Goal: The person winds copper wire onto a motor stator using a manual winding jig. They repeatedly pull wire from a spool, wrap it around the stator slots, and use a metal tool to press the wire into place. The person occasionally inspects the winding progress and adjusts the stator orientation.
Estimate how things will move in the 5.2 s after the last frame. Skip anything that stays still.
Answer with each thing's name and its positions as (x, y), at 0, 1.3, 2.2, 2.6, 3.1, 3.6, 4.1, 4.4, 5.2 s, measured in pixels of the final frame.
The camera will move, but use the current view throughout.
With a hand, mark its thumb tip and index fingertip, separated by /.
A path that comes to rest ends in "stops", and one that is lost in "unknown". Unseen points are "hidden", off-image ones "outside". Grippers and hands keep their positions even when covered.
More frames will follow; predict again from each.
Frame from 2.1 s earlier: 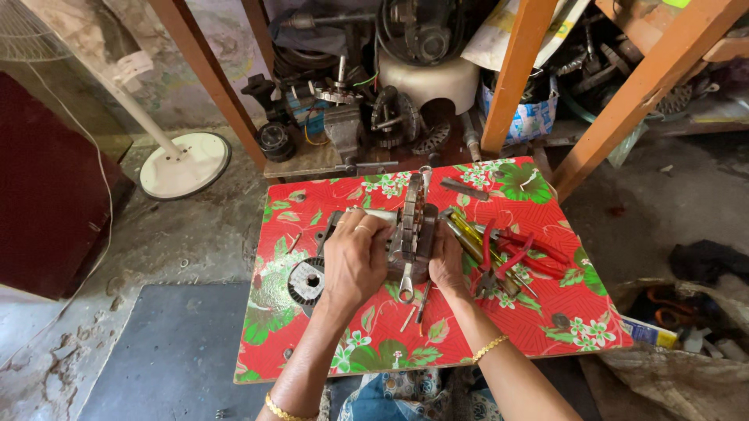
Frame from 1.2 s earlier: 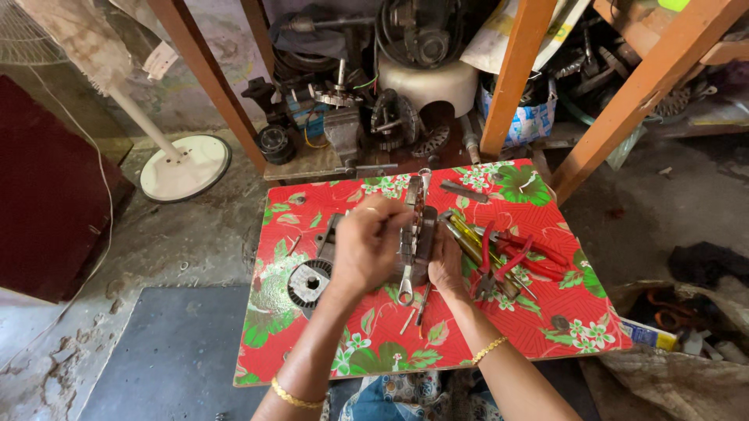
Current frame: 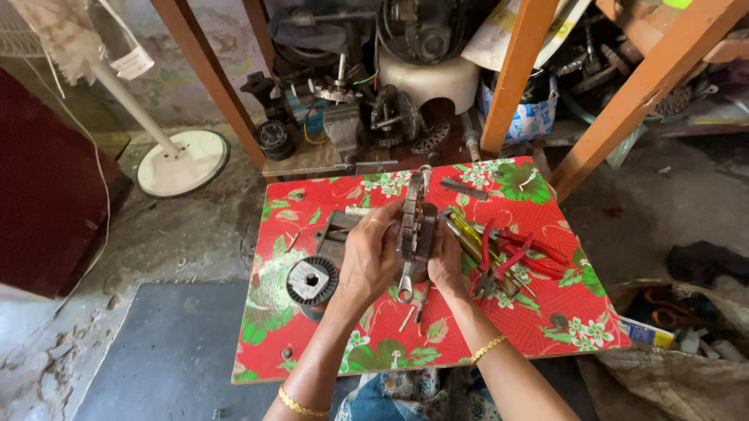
left hand: (394, 228)/(401, 203) (347, 225)/(346, 190) (407, 222)/(419, 217) (352, 198)/(356, 194) (397, 207)/(397, 199) (378, 237)/(374, 238) (333, 155)/(334, 164) (317, 202)/(310, 194) (404, 225)/(399, 223)

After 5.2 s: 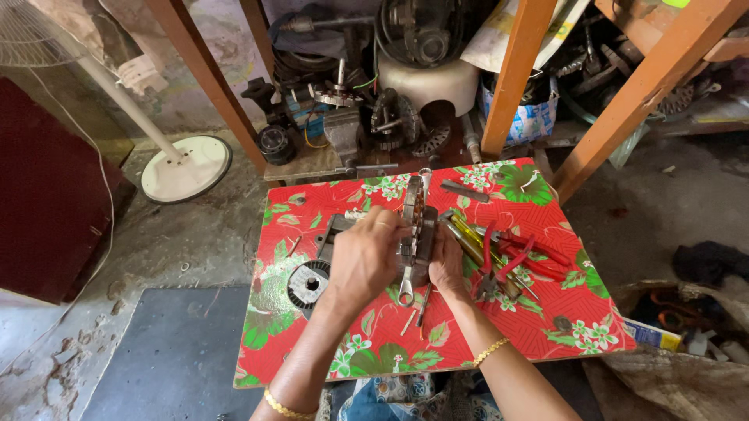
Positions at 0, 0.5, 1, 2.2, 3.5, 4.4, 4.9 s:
left hand: (402, 229)/(397, 228) (369, 190)/(362, 193) (348, 187)/(347, 188) (392, 245)/(401, 238) (338, 229)/(338, 196) (375, 169)/(375, 170) (356, 226)/(357, 191)

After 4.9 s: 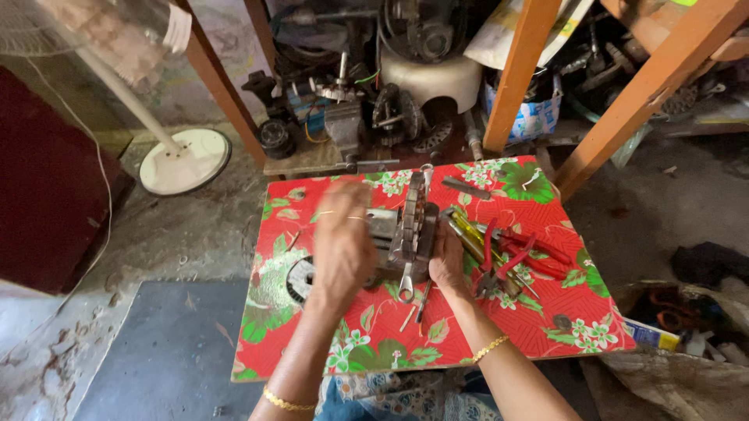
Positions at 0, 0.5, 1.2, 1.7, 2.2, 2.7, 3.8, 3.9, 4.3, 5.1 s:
left hand: (358, 221)/(360, 185) (390, 235)/(395, 230) (329, 204)/(324, 190) (386, 231)/(390, 224) (410, 192)/(411, 191) (393, 203)/(389, 203) (386, 224)/(386, 216) (386, 227)/(386, 225) (405, 178)/(399, 177) (334, 205)/(330, 208)

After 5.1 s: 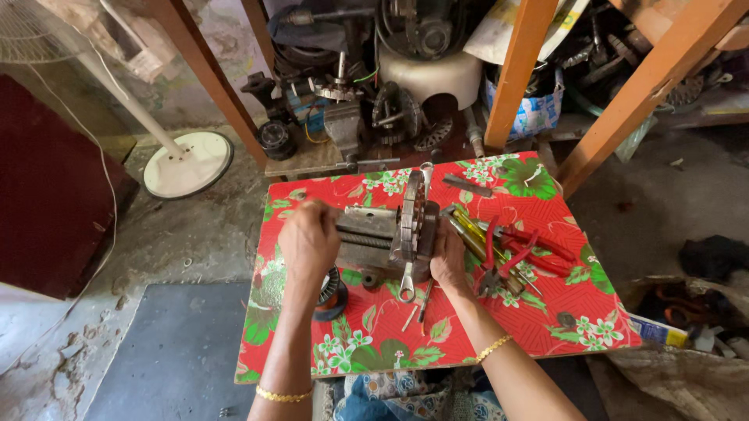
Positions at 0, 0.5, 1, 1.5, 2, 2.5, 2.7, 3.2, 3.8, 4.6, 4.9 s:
left hand: (333, 207)/(329, 209) (388, 225)/(390, 216) (420, 202)/(420, 199) (372, 201)/(364, 205) (327, 209)/(320, 195) (388, 231)/(390, 223) (388, 241)/(391, 235) (356, 188)/(356, 186) (389, 228)/(393, 216) (327, 185)/(322, 190) (371, 228)/(377, 202)

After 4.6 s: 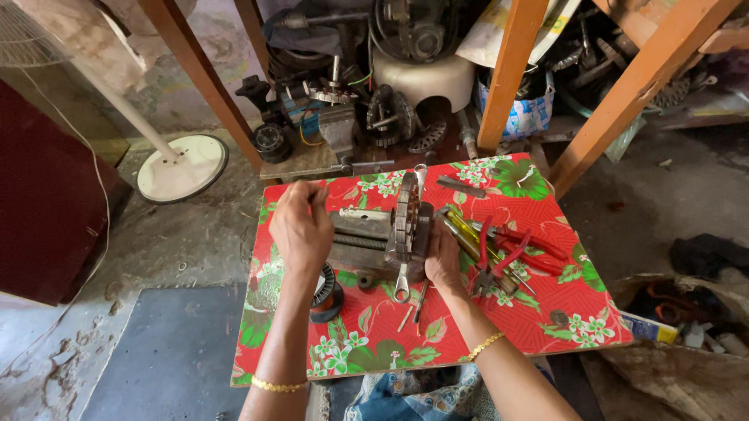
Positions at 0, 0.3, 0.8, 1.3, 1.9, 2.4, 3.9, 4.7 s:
spool of copper wire: (324, 294) (324, 294) (324, 294) (324, 294) (324, 294) (299, 271) (306, 180) (238, 97)
left hand: (323, 186)/(318, 191) (366, 228)/(372, 202) (389, 235)/(394, 227) (328, 192)/(322, 195) (367, 291)/(365, 268) (324, 302)/(328, 251) (293, 225)/(316, 203) (316, 217)/(330, 206)
right hand: (438, 223)/(428, 223) (437, 225)/(427, 228) (437, 230)/(434, 220) (437, 227)/(429, 224) (437, 227)/(433, 219) (435, 226)/(429, 217) (357, 273)/(349, 229) (342, 284)/(349, 202)

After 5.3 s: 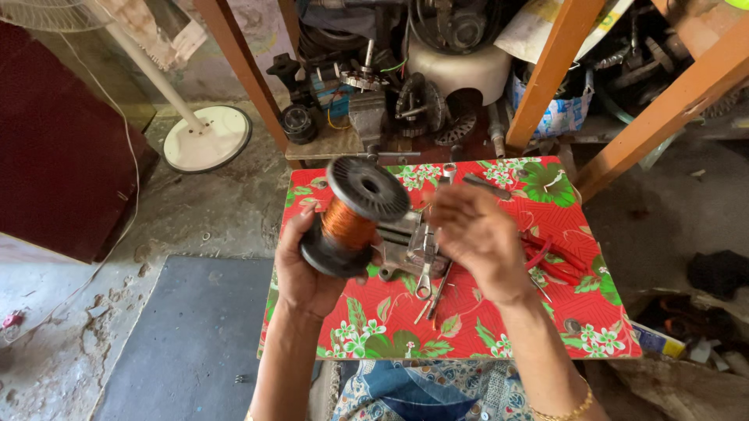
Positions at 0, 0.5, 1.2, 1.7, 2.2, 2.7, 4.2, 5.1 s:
spool of copper wire: (352, 219) (354, 292) (268, 219) (360, 308) (326, 275) (350, 244) (379, 304) (350, 269)
left hand: (308, 208)/(363, 207) (324, 247)/(364, 244) (236, 234)/(259, 211) (347, 315)/(363, 257) (309, 286)/(326, 232) (349, 281)/(325, 228) (351, 320)/(371, 261) (359, 288)/(354, 248)
right hand: (442, 241)/(445, 196) (369, 296)/(356, 257) (436, 271)/(426, 280) (425, 253)/(425, 253) (385, 305)/(365, 304) (376, 337)/(376, 338) (424, 260)/(419, 260) (416, 276)/(415, 262)

